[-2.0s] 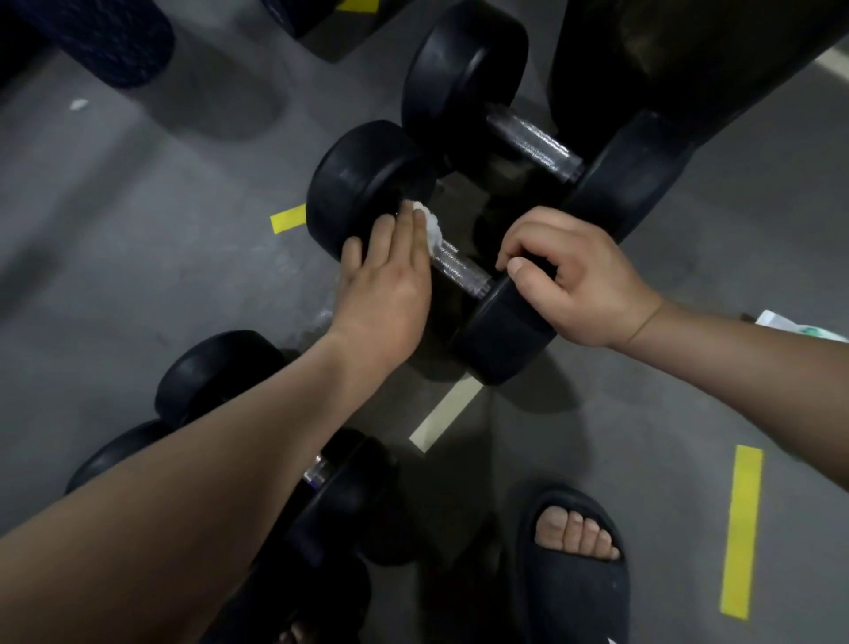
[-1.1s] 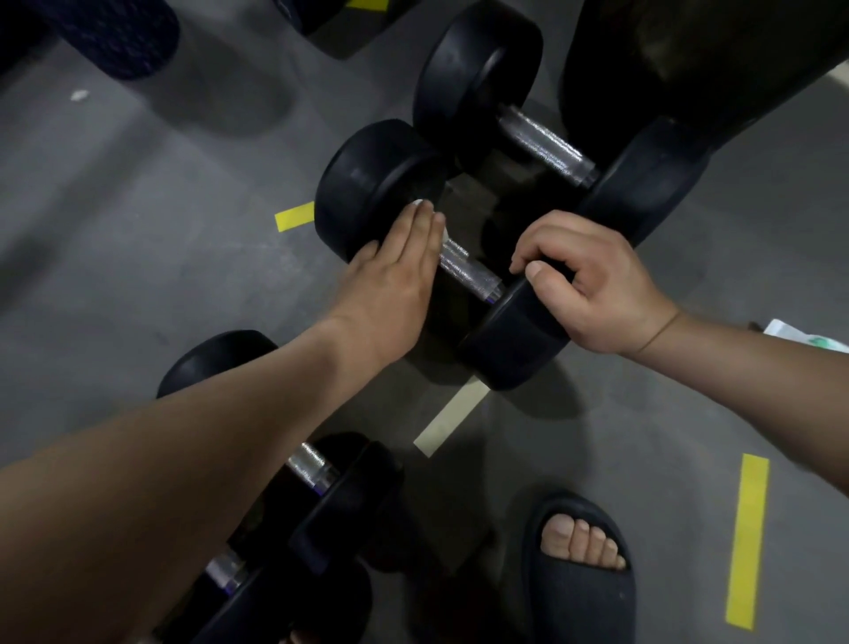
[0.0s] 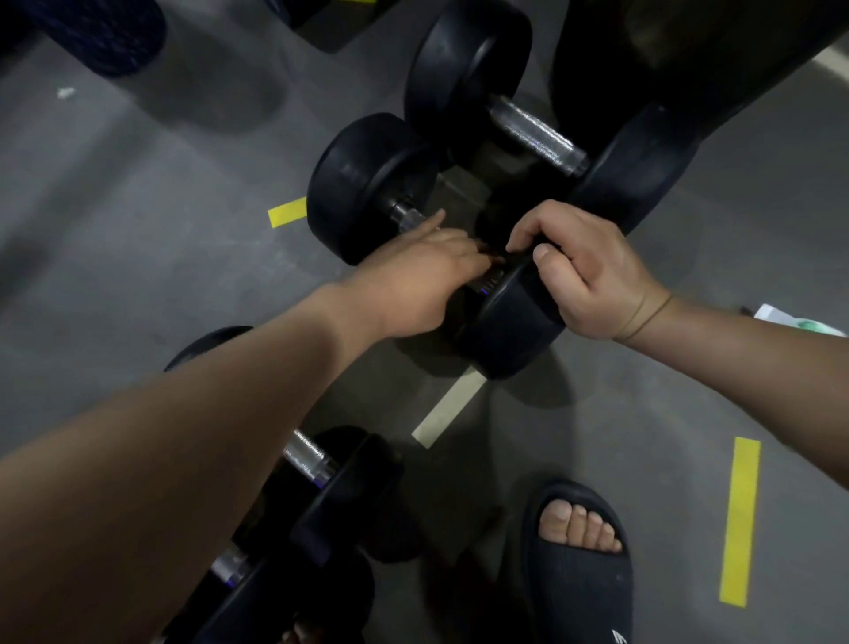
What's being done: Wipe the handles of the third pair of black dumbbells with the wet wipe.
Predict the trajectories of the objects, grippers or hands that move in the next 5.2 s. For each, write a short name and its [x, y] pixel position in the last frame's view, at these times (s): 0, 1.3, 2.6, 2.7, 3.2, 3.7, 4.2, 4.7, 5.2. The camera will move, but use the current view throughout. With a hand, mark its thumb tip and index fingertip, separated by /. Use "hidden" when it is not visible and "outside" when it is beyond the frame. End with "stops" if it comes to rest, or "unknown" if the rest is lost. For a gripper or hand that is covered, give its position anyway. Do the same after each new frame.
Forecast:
crumpled white wet wipe: hidden [453, 236] [439, 266] [442, 263] [451, 236] [473, 254] [486, 270] [473, 291] [439, 310]
left hand: [440, 287]/[484, 265] [417, 315]/[461, 251] [445, 266]/[453, 254] [449, 272]/[442, 255] [465, 249]/[467, 267] [466, 280]/[474, 265] [448, 293]/[478, 282] [463, 297]/[471, 296] [433, 310]/[435, 304]

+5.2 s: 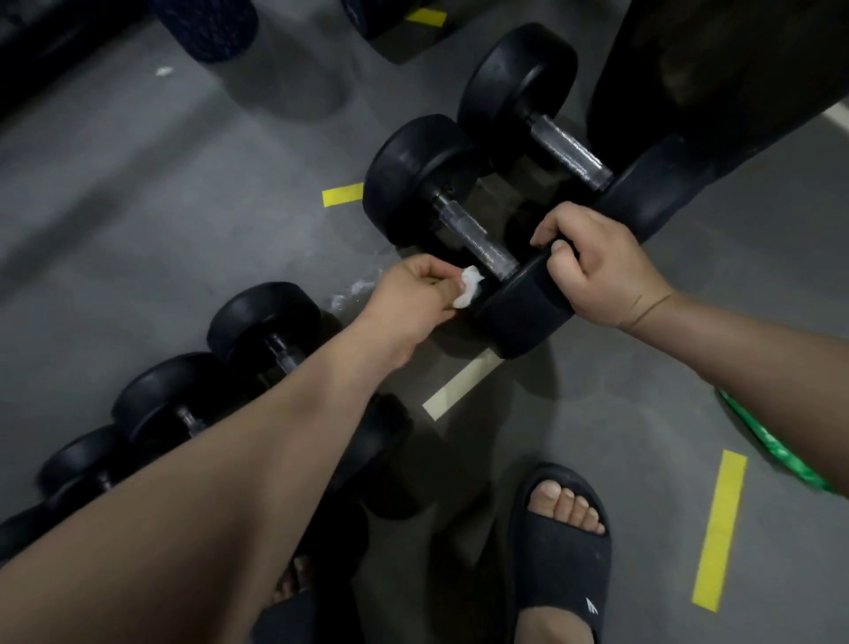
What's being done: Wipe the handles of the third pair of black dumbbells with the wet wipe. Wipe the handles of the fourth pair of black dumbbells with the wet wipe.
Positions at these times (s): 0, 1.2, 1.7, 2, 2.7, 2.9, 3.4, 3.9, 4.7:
crumpled white wet wipe: [467, 285] [190, 448] [293, 378] [292, 365] [300, 369] [293, 364] [288, 358] stops
left hand: [462, 285]/[464, 279] [211, 453]/[174, 455] [160, 391]/[167, 386] [196, 371]/[187, 347] [216, 364]/[196, 321] [215, 363]/[193, 323] [212, 362]/[188, 323] stops
right hand: [559, 246]/[544, 243] [146, 460]/[178, 430] [293, 383]/[291, 372] [286, 360]/[286, 349] [297, 365]/[293, 368] [290, 358]/[285, 356] [287, 355]/[287, 358] [289, 360]/[289, 366] [286, 350]/[282, 349]

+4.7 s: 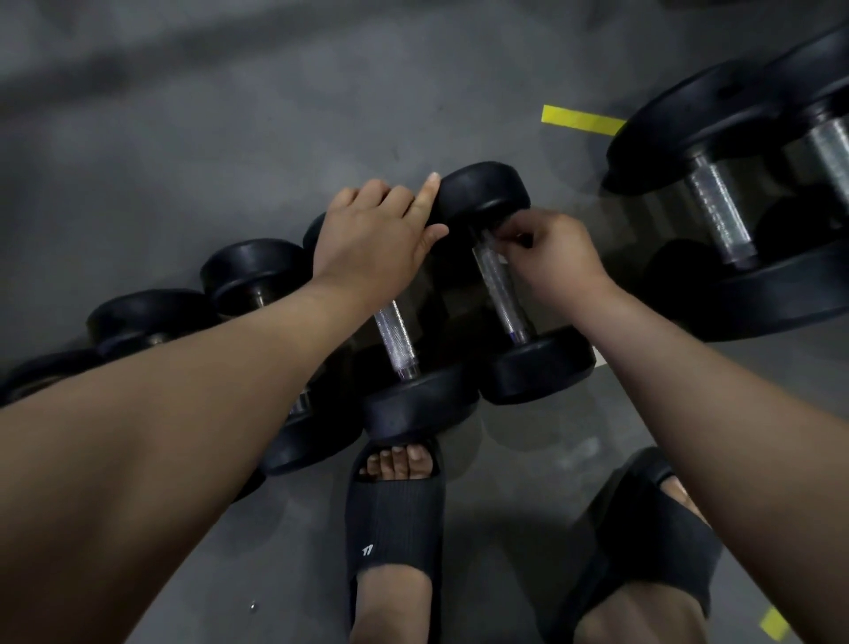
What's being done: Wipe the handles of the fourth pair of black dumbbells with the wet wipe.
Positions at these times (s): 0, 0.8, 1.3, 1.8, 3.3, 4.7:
crumpled white wet wipe: [492, 246] [504, 254] [492, 252] [501, 255] [520, 321] [500, 273]
left hand: [434, 218]/[417, 171] [434, 219]/[419, 170] [433, 220]/[419, 171] [432, 219]/[417, 170] [516, 361]/[484, 356] [519, 369]/[477, 370]
right hand: [501, 242]/[494, 239] [518, 252]/[501, 251] [500, 253]/[487, 247] [502, 248]/[492, 244] [534, 318]/[516, 319] [509, 271]/[496, 260]

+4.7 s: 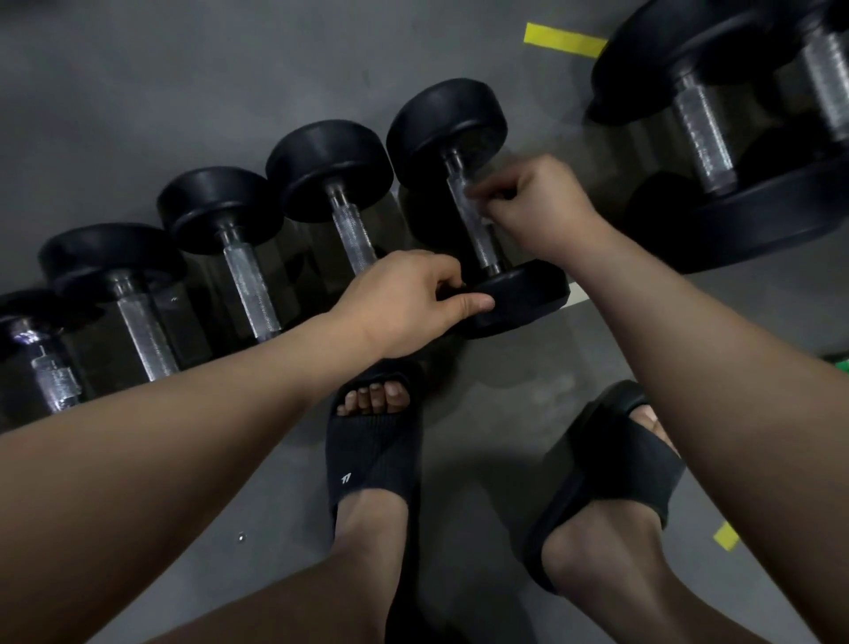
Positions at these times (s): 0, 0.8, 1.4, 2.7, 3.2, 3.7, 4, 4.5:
crumpled white wet wipe: [475, 203] [482, 216] [471, 205] [495, 264] [509, 257] [500, 228] [499, 224] [471, 201]
right hand: [484, 201]/[471, 190] [489, 218]/[477, 212] [477, 207]/[465, 197] [514, 245]/[484, 254] [531, 245]/[513, 259] [509, 237]/[500, 218] [510, 210]/[503, 225] [486, 194]/[475, 190]

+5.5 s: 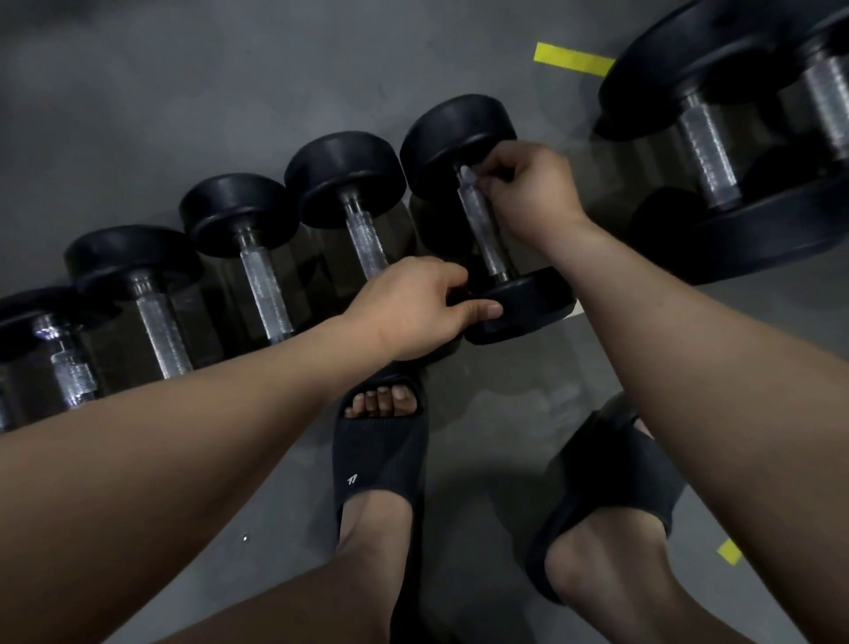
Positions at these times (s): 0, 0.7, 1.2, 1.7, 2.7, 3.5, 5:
crumpled white wet wipe: [471, 179] [493, 271] [482, 203] [469, 178] [493, 235] [491, 270] [495, 214]
right hand: [479, 176]/[477, 177] [518, 259]/[492, 266] [479, 201]/[475, 193] [481, 173]/[470, 172] [494, 242]/[496, 234] [487, 278]/[496, 268] [490, 214]/[490, 206]

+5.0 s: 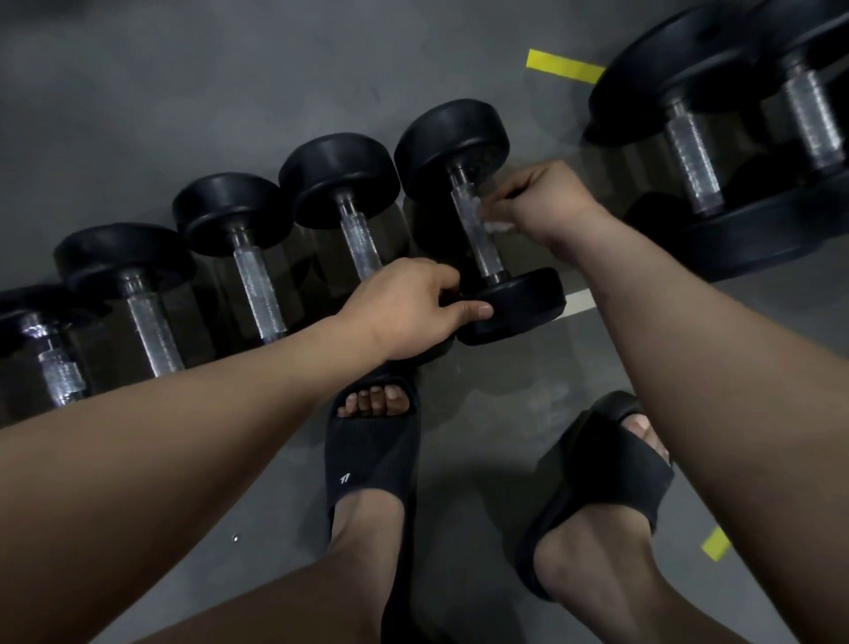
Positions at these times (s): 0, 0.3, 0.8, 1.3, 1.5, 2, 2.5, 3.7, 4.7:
crumpled white wet wipe: [488, 216] [478, 187] [498, 260] [502, 245] [494, 249] [478, 220] [510, 233] [478, 199] [520, 261]
left hand: [489, 304]/[439, 311] [489, 305]/[441, 309] [491, 304]/[448, 311] [505, 264]/[497, 234] [491, 255]/[496, 236] [466, 220]/[474, 213] [497, 242]/[507, 236] [458, 199]/[474, 162] [505, 265]/[517, 258]
right hand: [482, 217]/[483, 209] [469, 191]/[473, 187] [496, 266]/[502, 263] [513, 243]/[520, 241] [529, 238]/[522, 238] [554, 244]/[543, 250] [568, 251]/[560, 255] stops

